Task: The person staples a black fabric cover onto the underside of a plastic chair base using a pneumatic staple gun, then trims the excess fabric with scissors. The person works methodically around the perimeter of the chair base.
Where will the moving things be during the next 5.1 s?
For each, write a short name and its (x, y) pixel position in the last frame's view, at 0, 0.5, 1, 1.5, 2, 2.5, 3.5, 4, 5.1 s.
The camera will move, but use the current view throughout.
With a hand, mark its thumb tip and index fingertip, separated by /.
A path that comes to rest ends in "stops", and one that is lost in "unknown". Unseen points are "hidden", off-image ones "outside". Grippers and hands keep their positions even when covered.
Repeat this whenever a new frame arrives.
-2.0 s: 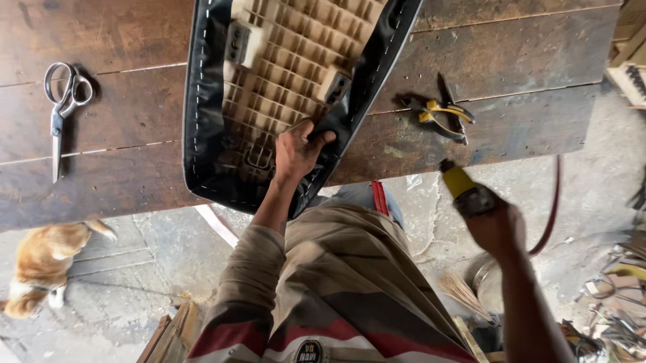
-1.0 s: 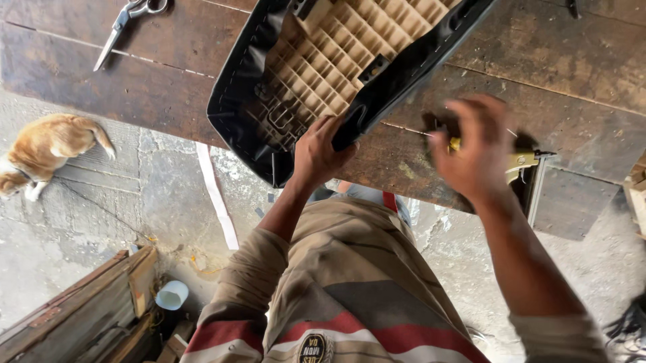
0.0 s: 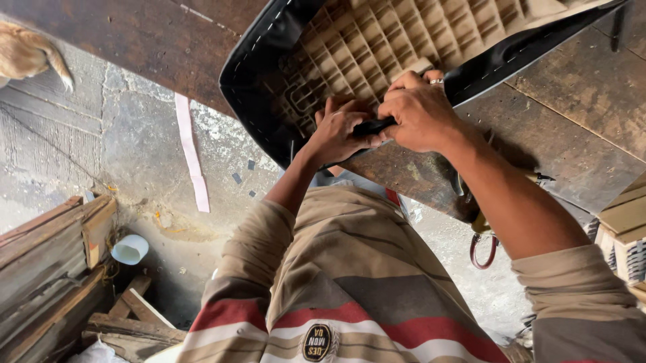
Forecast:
plastic seat base with black cover: (389, 50) (375, 65) (360, 55) (362, 50) (391, 65) (411, 77) (417, 86) stops
thin metal prying tool: (488, 159) (488, 159) (488, 159) (488, 159) (532, 128) (404, 161) (407, 171) (411, 178) (405, 178)
left hand: (379, 149)/(375, 128) (368, 147)/(357, 134) (359, 127)/(351, 118) (350, 120)/(347, 117) (391, 130)/(380, 124) (411, 139)/(404, 134) (411, 148)/(408, 139) (415, 150)/(412, 138) (413, 149)/(406, 140)
right hand: (379, 139)/(381, 125) (373, 145)/(379, 138) (428, 143)/(441, 130) (449, 170)/(484, 153) (544, 116)/(540, 111) (412, 172)/(417, 167) (412, 179)/(417, 177) (408, 174)/(414, 175) (409, 178)/(401, 193)

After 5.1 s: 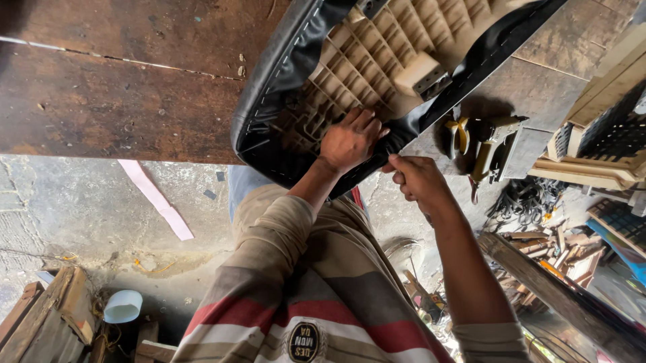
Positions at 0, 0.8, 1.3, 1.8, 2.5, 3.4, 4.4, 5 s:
plastic seat base with black cover: (373, 66) (366, 64) (338, 43) (349, 37) (358, 11) (359, 7) (336, 40) (328, 41)
thin metal prying tool: (391, 160) hidden hidden hidden (521, 85) stops
left hand: (390, 131)/(380, 122) (380, 135)/(369, 129) (367, 149)/(355, 108) (364, 129)/(352, 119) (378, 104)/(374, 66) (369, 98)/(344, 90) (358, 142)/(343, 123) (343, 132)/(331, 124)
right hand: (392, 157)/(387, 172) (388, 167)/(391, 190) (488, 115)/(551, 88) (450, 81)/(475, 40) (390, 96)/(389, 72) (370, 82)/(370, 65) (355, 123)/(359, 108) (355, 117)/(350, 114)

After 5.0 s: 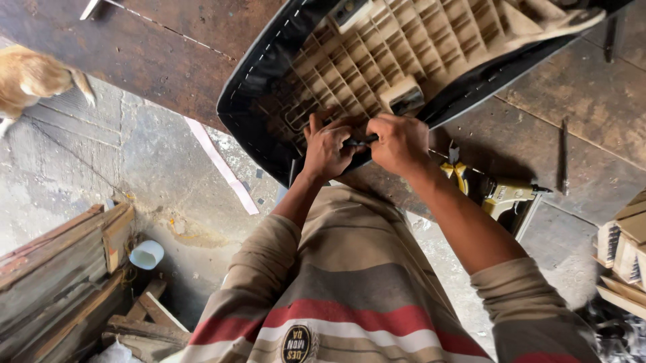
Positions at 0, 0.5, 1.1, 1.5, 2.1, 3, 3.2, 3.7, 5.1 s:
plastic seat base with black cover: (368, 66) (360, 48) (357, 43) (376, 57) (405, 76) (447, 91) (447, 91) (423, 76) (443, 98)
yellow pneumatic staple gun: (510, 202) (510, 202) (510, 202) (510, 202) (541, 214) (418, 174) (417, 175) (483, 228) (448, 178)
left hand: (363, 150)/(354, 140) (349, 128)/(339, 124) (341, 127)/(333, 126) (364, 137)/(351, 136) (382, 160)/(378, 155) (407, 167)/(407, 166) (405, 165)/(409, 165) (428, 169)/(427, 141) (429, 161)/(442, 155)
right hand: (376, 138)/(371, 133) (333, 182)/(382, 141) (338, 210)/(340, 191) (466, 207)/(486, 195) (517, 221)/(537, 227) (415, 205)/(438, 224) (409, 206)/(433, 223) (462, 241)/(482, 229) (434, 202)/(457, 218)

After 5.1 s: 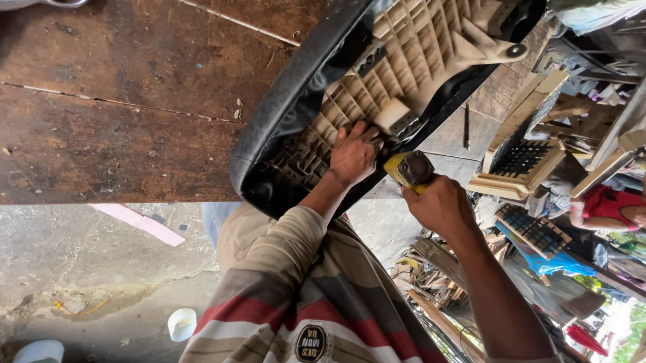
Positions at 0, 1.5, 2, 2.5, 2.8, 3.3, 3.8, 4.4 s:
plastic seat base with black cover: (373, 96) (353, 72) (318, 96) (302, 68) (315, 70) (324, 84) (311, 80) (291, 73)
yellow pneumatic staple gun: (409, 169) (431, 160) stops
left hand: (378, 154)/(383, 145) (296, 58)/(287, 1) (253, 131)/(214, 85) (310, 206)/(305, 186) (317, 203)/(305, 174) (329, 209)/(300, 188) (323, 192)/(302, 188) (315, 209)/(307, 208)
right hand: (404, 192)/(421, 197) (368, 132)/(369, 121) (369, 120)/(365, 107) (316, 253)/(309, 248) (297, 292)/(296, 285) (317, 277)/(318, 269) (318, 253)/(318, 244) (317, 212)/(313, 211)

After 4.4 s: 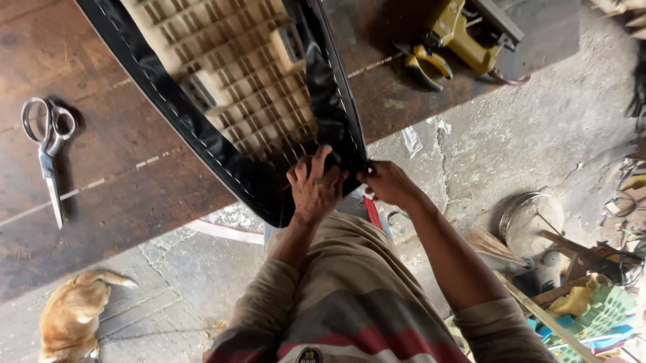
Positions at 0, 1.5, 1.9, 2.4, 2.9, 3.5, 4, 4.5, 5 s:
plastic seat base with black cover: (244, 71) (271, 69) (296, 60) (306, 55) (294, 58) (254, 71) (236, 75) (243, 75) (273, 88)
yellow pneumatic staple gun: (466, 35) (485, 59) (428, 172) (411, 169) (449, 200) (419, 231) (409, 238) (399, 242) (387, 216)
left hand: (344, 173)/(335, 177) (355, 167)/(349, 169) (368, 160)/(365, 164) (373, 161)/(372, 159) (376, 158)/(372, 161) (356, 180)/(343, 166) (348, 184)/(322, 174) (347, 175)/(333, 168) (361, 180)/(358, 169)
right hand: (357, 175)/(358, 176) (471, 84)/(482, 75) (439, 188)/(427, 151) (412, 184)/(418, 160) (440, 213)/(450, 191) (415, 241)/(424, 220) (412, 249)/(415, 223) (400, 259)/(408, 225) (389, 231)/(397, 200)

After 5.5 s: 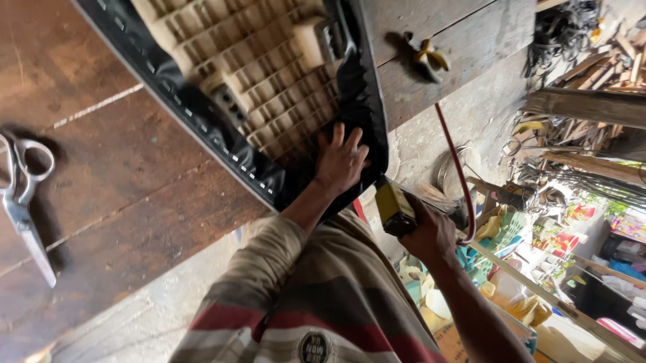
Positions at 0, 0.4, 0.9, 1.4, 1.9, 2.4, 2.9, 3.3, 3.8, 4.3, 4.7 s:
plastic seat base with black cover: (268, 76) (271, 80) (262, 68) (235, 53) (207, 40) (222, 65) (245, 77) (273, 85) (294, 80) (280, 74) (249, 66)
yellow pneumatic staple gun: (395, 207) (388, 198) (411, 227) (390, 225) (389, 214) (383, 221) (383, 228) (393, 176) (381, 166) (475, 130) (466, 118)
left hand: (365, 162)/(361, 150) (367, 162)/(361, 151) (362, 162)/(349, 156) (325, 180)/(326, 166) (317, 177)/(301, 153) (331, 166)/(316, 160) (330, 167)/(328, 154) (339, 165)/(346, 153) (350, 162)/(360, 148) (356, 164)/(349, 156) (431, 168)/(425, 170)
right hand: (398, 219)/(403, 189) (396, 213)/(399, 189) (400, 236)/(413, 225) (379, 233)/(387, 225) (382, 227)/(390, 209) (383, 233)/(387, 212) (377, 239)/(387, 215) (388, 202)/(402, 189) (381, 192)/(385, 174) (458, 144)/(461, 137) (461, 135)/(456, 129)

